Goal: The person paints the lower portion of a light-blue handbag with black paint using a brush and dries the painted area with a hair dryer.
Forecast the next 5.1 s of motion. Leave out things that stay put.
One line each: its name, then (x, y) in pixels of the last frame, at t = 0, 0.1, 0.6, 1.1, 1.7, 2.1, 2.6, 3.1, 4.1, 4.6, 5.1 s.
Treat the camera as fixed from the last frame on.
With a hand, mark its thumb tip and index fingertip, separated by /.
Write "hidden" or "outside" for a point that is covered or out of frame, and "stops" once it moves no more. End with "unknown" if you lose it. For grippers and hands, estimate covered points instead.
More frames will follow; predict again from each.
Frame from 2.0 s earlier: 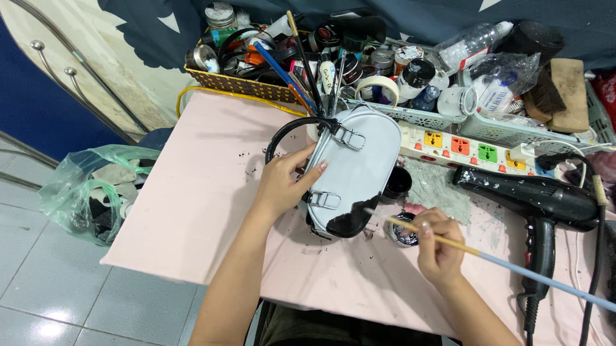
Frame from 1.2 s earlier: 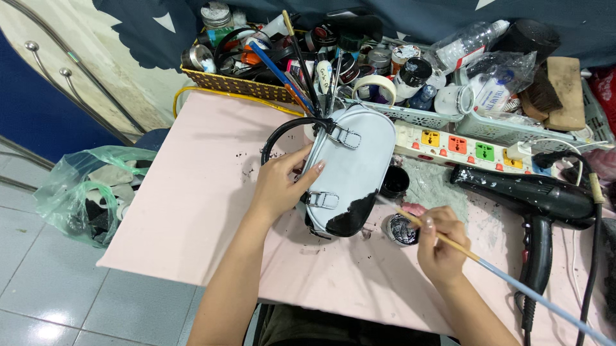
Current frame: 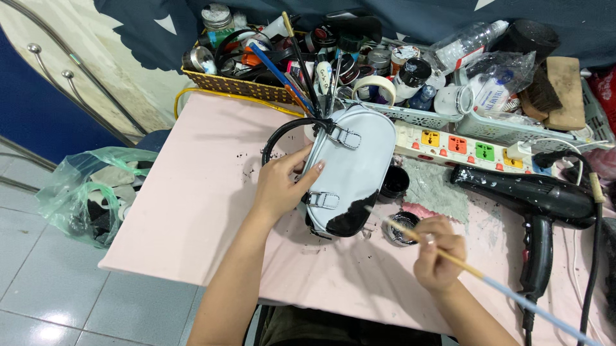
light-blue handbag with black handles: (347, 170) (348, 169) (348, 145) (341, 140) (342, 141) (342, 142) (342, 142) (336, 142) stops
long wooden paintbrush with light-blue end: (474, 272) (493, 263) (465, 250) (456, 255) (454, 253) (415, 269) (415, 267) (406, 261) (413, 255) (410, 265) (406, 268)
left hand: (322, 166)/(316, 144) (322, 166)/(316, 144) (313, 161)/(302, 136) (309, 160)/(297, 138) (309, 161)/(296, 138) (309, 160)/(298, 139) (309, 163)/(297, 140) (305, 160)/(293, 139) (299, 160)/(287, 138) stops
right hand: (426, 232)/(430, 242) (448, 227)/(450, 235) (405, 219)/(417, 225) (396, 227)/(399, 229) (398, 225)/(398, 228) (379, 237)/(385, 235) (380, 234)/(382, 233) (379, 234)/(388, 236) (386, 222)/(392, 234) (377, 235)/(386, 239) (374, 243)/(383, 245)

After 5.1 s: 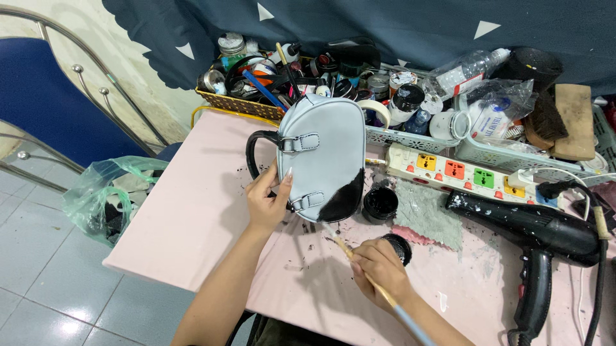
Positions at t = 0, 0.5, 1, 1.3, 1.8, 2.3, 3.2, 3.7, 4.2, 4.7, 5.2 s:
long wooden paintbrush with light-blue end: (381, 289) (459, 266) (417, 277) (418, 280) (418, 285) (400, 285) (427, 277) (436, 279) (447, 280) (465, 280) (458, 280)
right hand: (353, 261)/(361, 264) (439, 240)/(438, 245) (389, 246)/(398, 247) (387, 244)/(395, 249) (382, 251)/(390, 257) (381, 252)/(386, 258) (407, 250)/(409, 257) (390, 244)/(394, 253) (403, 240)/(406, 249) (421, 240)/(425, 250) (419, 246)/(428, 251)

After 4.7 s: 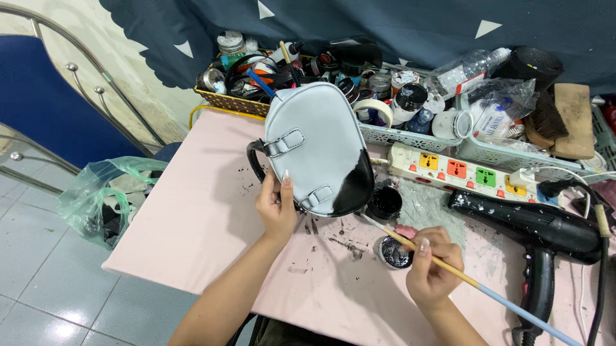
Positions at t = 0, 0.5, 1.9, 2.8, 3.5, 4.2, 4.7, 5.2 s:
light-blue handbag with black handles: (318, 150) (316, 149) (320, 151) (327, 160) (327, 162) stops
long wooden paintbrush with light-blue end: (465, 278) (458, 278) (462, 270) (498, 255) (410, 278) (415, 281) (412, 284) (409, 281)
left hand: (287, 178)/(278, 161) (284, 173)/(280, 157) (290, 177)/(280, 156) (297, 175)/(287, 153) (301, 175)/(292, 153) (303, 175)/(295, 155) stops
right hand: (421, 239)/(426, 249) (419, 244)/(428, 250) (429, 231)/(442, 240) (476, 222)/(488, 225) (365, 257)/(372, 255) (362, 253)/(373, 253) stops

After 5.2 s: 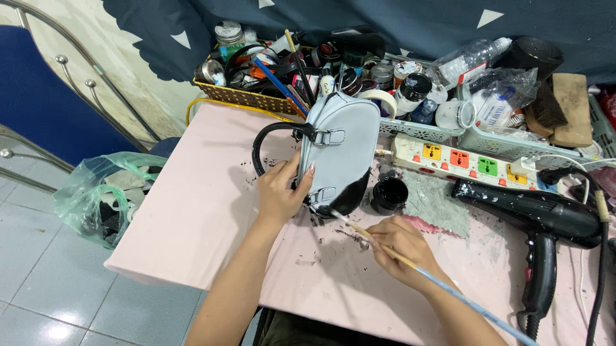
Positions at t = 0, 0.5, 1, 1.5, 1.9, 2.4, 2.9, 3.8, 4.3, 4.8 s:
long wooden paintbrush with light-blue end: (419, 269) (420, 265) (441, 250) (405, 278) (424, 271) (433, 263) (435, 261) (503, 232) (480, 238) (495, 228)
right hand: (369, 240)/(380, 243) (374, 240)/(384, 242) (388, 220)/(393, 231) (365, 241)/(374, 249) (382, 229)/(392, 242) (384, 226)/(393, 236) (388, 222)/(396, 231) (452, 234)/(456, 233) (436, 237)/(441, 239) (448, 232)/(451, 234)

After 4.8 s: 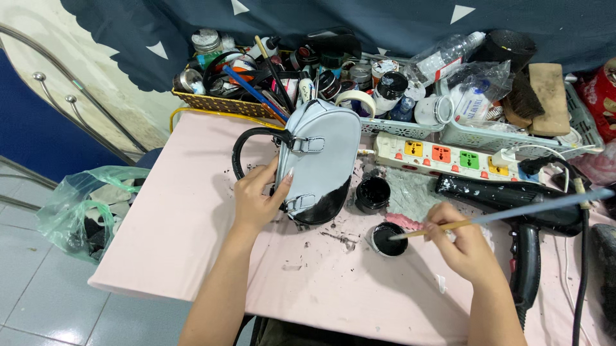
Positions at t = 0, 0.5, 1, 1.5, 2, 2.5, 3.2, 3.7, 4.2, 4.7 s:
light-blue handbag with black handles: (319, 161) (319, 174) stops
long wooden paintbrush with light-blue end: (474, 221) (443, 273) (430, 261) (403, 273) (423, 264) (437, 255) (399, 275) (393, 276) stops
right hand: (429, 227)/(432, 229) (404, 234)/(416, 242) (382, 230)/(392, 236) (369, 238)/(380, 248) (391, 225)/(401, 237) (390, 220)/(397, 228) (368, 243)/(379, 248) (361, 245)/(370, 247) (359, 243)/(367, 242) (356, 246)/(363, 244)

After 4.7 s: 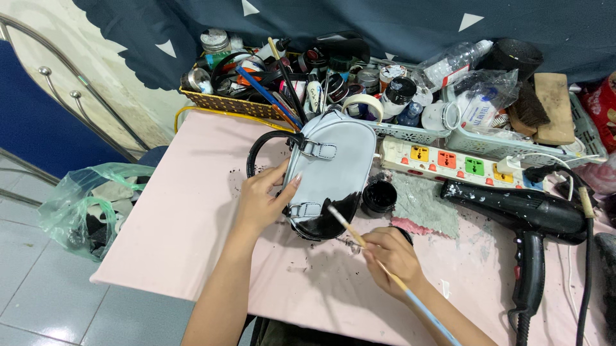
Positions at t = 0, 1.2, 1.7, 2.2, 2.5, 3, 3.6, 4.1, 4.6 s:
long wooden paintbrush with light-blue end: (397, 280) (412, 278) (413, 273) (412, 273) (424, 275) (439, 264) (433, 274) (436, 270) (450, 268)
right hand: (363, 249)/(371, 248) (378, 242)/(386, 244) (384, 240)/(389, 240) (381, 239)/(389, 241) (383, 237)/(393, 241) (396, 227)/(405, 229) (394, 235)/(401, 236) (396, 230)/(404, 235) (404, 228)/(414, 237)

